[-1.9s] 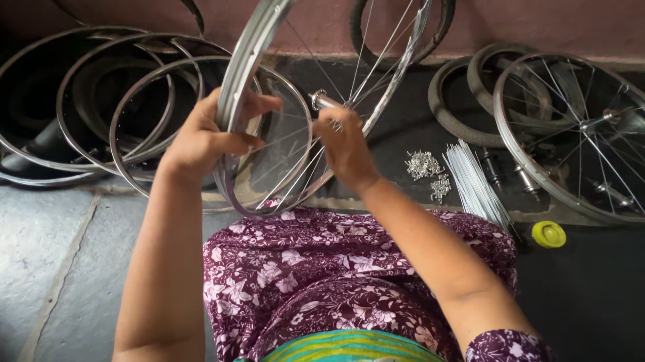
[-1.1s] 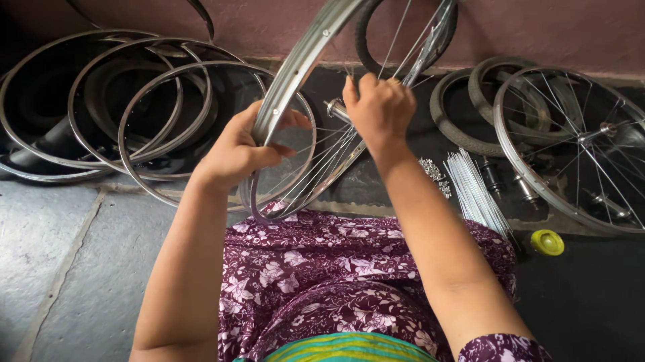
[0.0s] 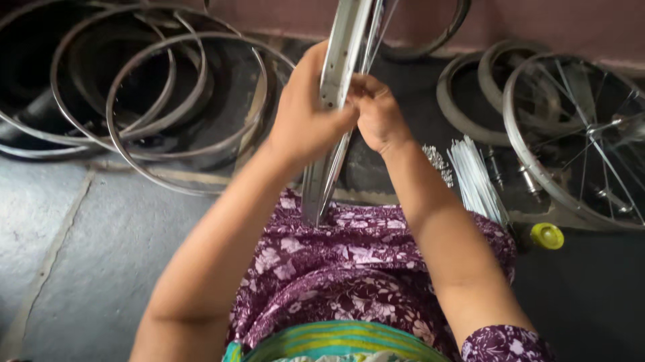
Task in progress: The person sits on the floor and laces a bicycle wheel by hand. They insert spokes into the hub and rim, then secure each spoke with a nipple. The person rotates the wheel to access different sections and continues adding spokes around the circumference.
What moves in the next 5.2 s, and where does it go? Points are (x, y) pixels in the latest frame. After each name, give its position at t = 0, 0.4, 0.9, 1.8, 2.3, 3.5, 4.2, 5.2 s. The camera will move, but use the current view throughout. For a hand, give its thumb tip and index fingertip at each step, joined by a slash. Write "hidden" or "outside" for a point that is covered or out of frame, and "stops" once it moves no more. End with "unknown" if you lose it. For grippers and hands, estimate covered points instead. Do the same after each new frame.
partly laced silver bicycle wheel: (341, 96) (338, 97) (344, 87) (376, 92) (380, 103) (356, 92) (358, 94) (353, 91)
left hand: (345, 103)/(332, 50) (347, 115)/(354, 99) (342, 116)/(349, 89) (413, 131)/(404, 119) (408, 149)/(428, 140) (385, 155)/(389, 162) (382, 151)/(389, 153) (384, 137)/(391, 134)
right hand: (348, 91)/(342, 74) (425, 142)/(422, 132) (422, 179)/(420, 178) (416, 194)/(403, 205) (373, 264)/(369, 257) (358, 250)/(357, 246) (388, 271)/(386, 265) (401, 135)/(400, 122)

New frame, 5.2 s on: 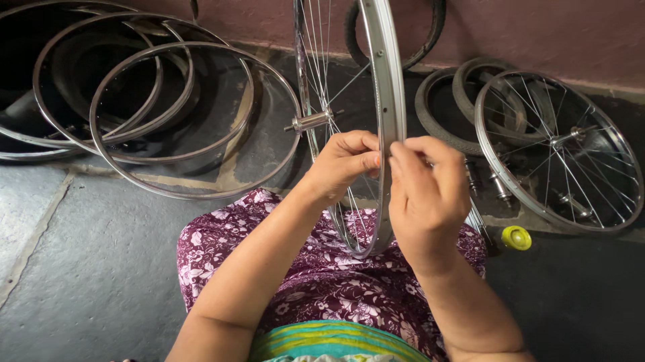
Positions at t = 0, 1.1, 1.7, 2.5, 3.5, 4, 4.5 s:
partly laced silver bicycle wheel: (350, 117) (342, 113) (340, 112) (338, 109) (338, 100) (292, 92) (298, 84)
left hand: (378, 157)/(384, 154) (370, 148)/(380, 150) (372, 149)/(384, 149) (369, 151)/(384, 151) (342, 140)/(345, 105) (224, 130)/(232, 88) (228, 98)/(236, 64)
right hand: (396, 157)/(396, 146) (384, 148)/(386, 140) (387, 183)/(385, 157) (357, 232)/(385, 213) (329, 217)/(351, 186) (326, 173)/(317, 163) (306, 165)/(298, 154)

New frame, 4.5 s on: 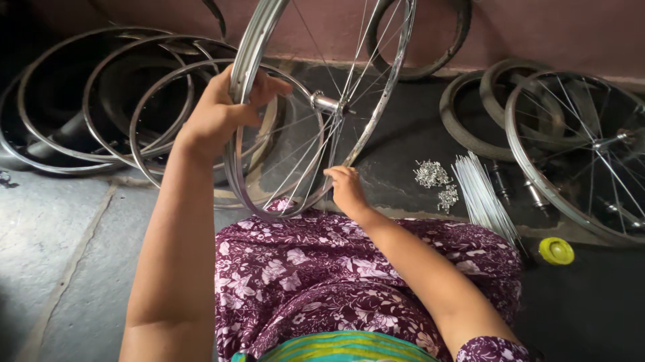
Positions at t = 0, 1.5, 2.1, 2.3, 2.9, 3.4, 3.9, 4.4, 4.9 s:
partly laced silver bicycle wheel: (321, 103) (338, 111) (347, 113) (342, 111) (340, 106) (354, 114) (353, 116) (355, 103) (354, 105)
left hand: (255, 122)/(262, 91) (286, 153)/(304, 108) (286, 161)/(302, 125) (285, 157)/(299, 117) (337, 193)/(330, 168) (360, 145)/(366, 118) (355, 162)/(359, 130) (356, 171)/(364, 141) (366, 176)/(372, 153)
right hand: (329, 178)/(321, 168) (345, 102)/(332, 68) (352, 84)/(358, 67) (361, 68)/(357, 54) (346, 96)/(342, 91) (379, 129)/(375, 115) (447, 209)/(448, 213) (442, 205)/(440, 202) (453, 186)/(455, 184)

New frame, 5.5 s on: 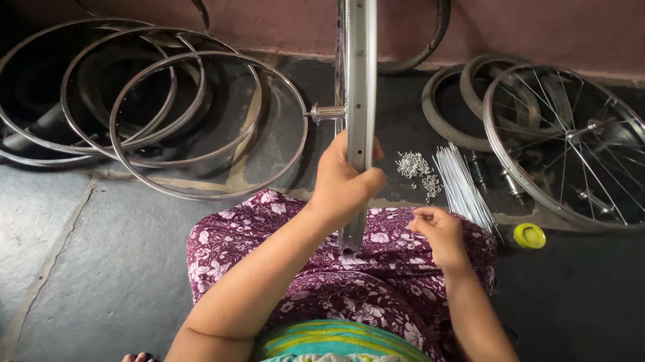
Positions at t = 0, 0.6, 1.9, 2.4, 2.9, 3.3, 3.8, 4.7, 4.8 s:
partly laced silver bicycle wheel: (355, 111) (360, 109) (339, 115) (352, 113) (347, 113) (343, 112) stops
small silver spoke nipple: (412, 230) hidden hidden (411, 163) (387, 151) (383, 155) (381, 154) hidden hidden
left hand: (377, 175)/(375, 156) (395, 164)/(397, 146) (366, 154)/(370, 159) (378, 156)/(382, 157) (377, 155)/(382, 155) (375, 155)/(384, 155) (374, 153)/(381, 154) (369, 162)/(380, 160) (370, 160)/(380, 157)
right hand: (414, 220)/(414, 213) (355, 257)/(352, 254) (422, 237)/(417, 228) (418, 170)/(420, 161) (392, 157)/(390, 147) (387, 159)/(388, 153) (387, 161)/(385, 151) (405, 182)/(405, 175) (400, 199)/(396, 195)

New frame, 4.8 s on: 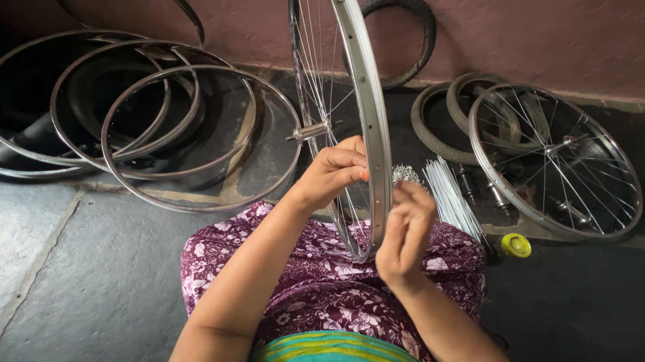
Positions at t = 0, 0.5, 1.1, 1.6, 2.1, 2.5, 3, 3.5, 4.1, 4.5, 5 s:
partly laced silver bicycle wheel: (340, 126) (322, 119) (318, 129) (302, 149) (289, 149) (286, 151) (285, 152) (288, 152) (291, 153) (296, 150) (296, 147)
left hand: (368, 174)/(377, 171) (337, 158)/(331, 131) (280, 208)/(290, 162) (188, 296)/(196, 254) (175, 315)/(166, 284) (172, 325)/(165, 306) (168, 324)/(159, 304) (165, 322)/(157, 310) (163, 321)/(156, 306) (168, 321)/(174, 296) (157, 323)/(169, 298)
right hand: (397, 211)/(393, 207) (338, 231)/(337, 224) (379, 223)/(376, 223) (377, 193)/(379, 192) (380, 192)/(384, 189) (390, 179)/(395, 174) (409, 155)/(410, 156) (433, 129)/(439, 123) (435, 123)/(439, 118) (434, 124)/(438, 121) (464, 93)/(466, 84)

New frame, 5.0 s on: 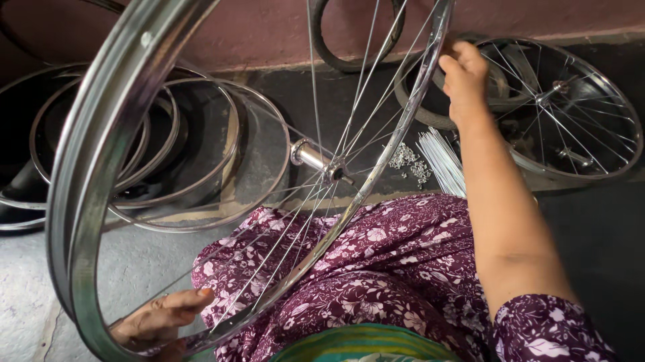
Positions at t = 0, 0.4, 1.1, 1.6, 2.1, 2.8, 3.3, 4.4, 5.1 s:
partly laced silver bicycle wheel: (282, 151) (281, 153) (278, 151) (280, 151) (276, 147) (275, 156) (273, 150) (296, 132) (331, 111)
left hand: (182, 347)/(188, 321) (162, 340)/(181, 323) (129, 326)/(176, 321) (137, 318)/(181, 318) (139, 313)/(182, 318) (147, 334)/(176, 325) (189, 317)/(200, 275) (259, 153)/(269, 123) (353, 129)/(341, 105)
right hand: (441, 61)/(441, 51) (432, 47)/(441, 40) (432, 44)/(435, 31) outside outside outside (410, 145)/(412, 152) (381, 173)/(380, 170) (328, 245)/(332, 239)

